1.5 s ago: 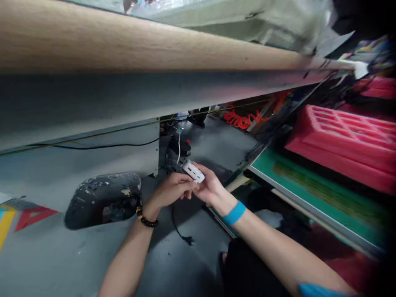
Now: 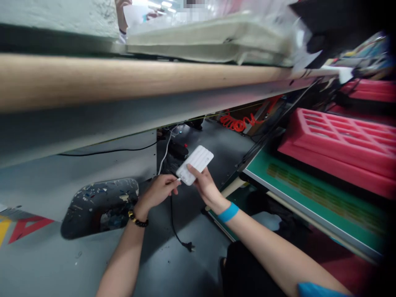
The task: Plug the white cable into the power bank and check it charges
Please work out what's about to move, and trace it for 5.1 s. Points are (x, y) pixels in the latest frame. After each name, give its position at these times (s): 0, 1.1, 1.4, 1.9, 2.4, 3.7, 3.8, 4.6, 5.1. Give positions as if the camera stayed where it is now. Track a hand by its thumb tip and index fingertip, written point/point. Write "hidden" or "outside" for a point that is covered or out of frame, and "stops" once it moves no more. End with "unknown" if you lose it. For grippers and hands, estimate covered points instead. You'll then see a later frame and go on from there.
white power bank: (195, 164) (191, 167) (191, 170) (192, 172) (192, 170) (190, 177) (190, 176) (196, 168) (196, 167)
white charging cable: (166, 153) (171, 154) (171, 156) (171, 159) stops
left hand: (182, 182)/(181, 187) (185, 184)/(186, 188) (185, 185)/(186, 189) (186, 186)/(187, 191) (185, 183)/(187, 187) (188, 184)/(190, 191) (188, 185)/(189, 191) (191, 187)/(190, 192) (194, 188)/(190, 192)
right hand: (189, 165)/(191, 162) (188, 165)/(187, 165) (189, 167)/(188, 165) (190, 168)/(189, 168) (193, 167)/(192, 166) (190, 171)/(187, 171) (191, 172)/(188, 171) (194, 166)/(192, 166) (191, 168)/(192, 167)

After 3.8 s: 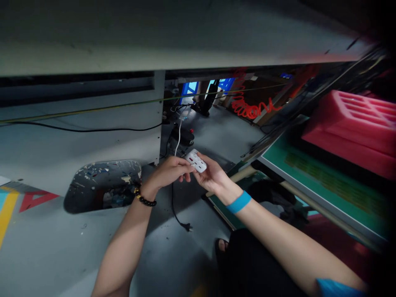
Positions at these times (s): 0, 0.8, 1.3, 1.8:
white power bank: (196, 161) (205, 152) (205, 150) (200, 157)
left hand: (195, 169)/(196, 176) (198, 171)/(196, 177) (202, 172)/(196, 176) (185, 150)/(184, 155)

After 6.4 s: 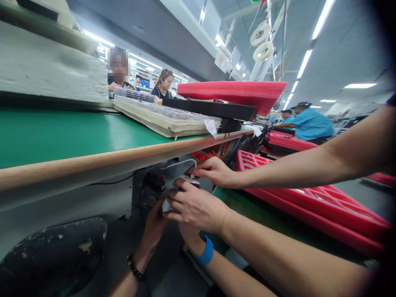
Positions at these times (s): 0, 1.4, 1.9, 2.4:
left hand: (176, 212)/(174, 202) (184, 214)/(170, 198) (182, 214)/(177, 205) (178, 214)/(174, 203)
right hand: (174, 209)/(169, 215) (190, 196)/(173, 199) (187, 184)/(171, 185) (174, 208)/(158, 191)

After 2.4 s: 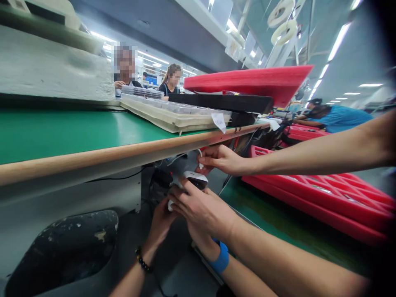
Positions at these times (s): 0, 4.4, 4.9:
left hand: (185, 210)/(181, 200) (182, 200)/(180, 188) (183, 160)/(186, 155)

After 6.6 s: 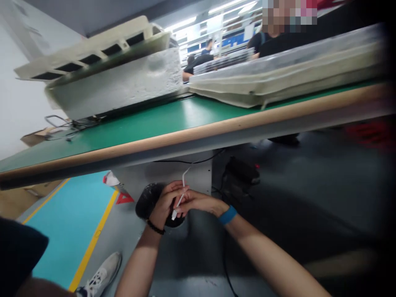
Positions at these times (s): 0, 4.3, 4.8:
left hand: (187, 189)/(186, 184) (115, 188)/(121, 202) unknown

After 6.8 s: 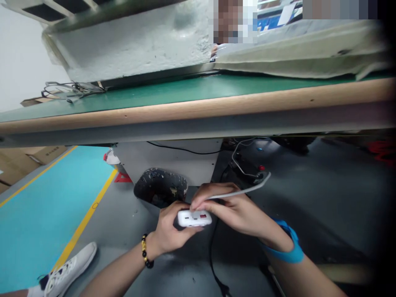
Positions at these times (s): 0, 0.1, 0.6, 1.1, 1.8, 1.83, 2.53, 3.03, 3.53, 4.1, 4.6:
white power bank: (194, 219) (195, 219) (191, 225) (188, 226) (173, 222) (173, 222) (174, 221) (174, 221) (175, 221) (175, 222) hidden
white charging cable: (244, 191) (246, 191) (237, 181) (226, 177) (181, 154) (181, 153) (182, 149) stops
left hand: (202, 227)/(193, 211) (202, 229)/(192, 211) (199, 220)/(190, 211) (196, 221)/(192, 210) (186, 193)/(188, 211) stops
right hand: (198, 201)/(193, 209) (198, 201)/(193, 208) (193, 192)/(189, 199) (189, 188)/(188, 193) (189, 185)/(183, 190) (189, 185)/(183, 190) (186, 188)/(181, 191) stops

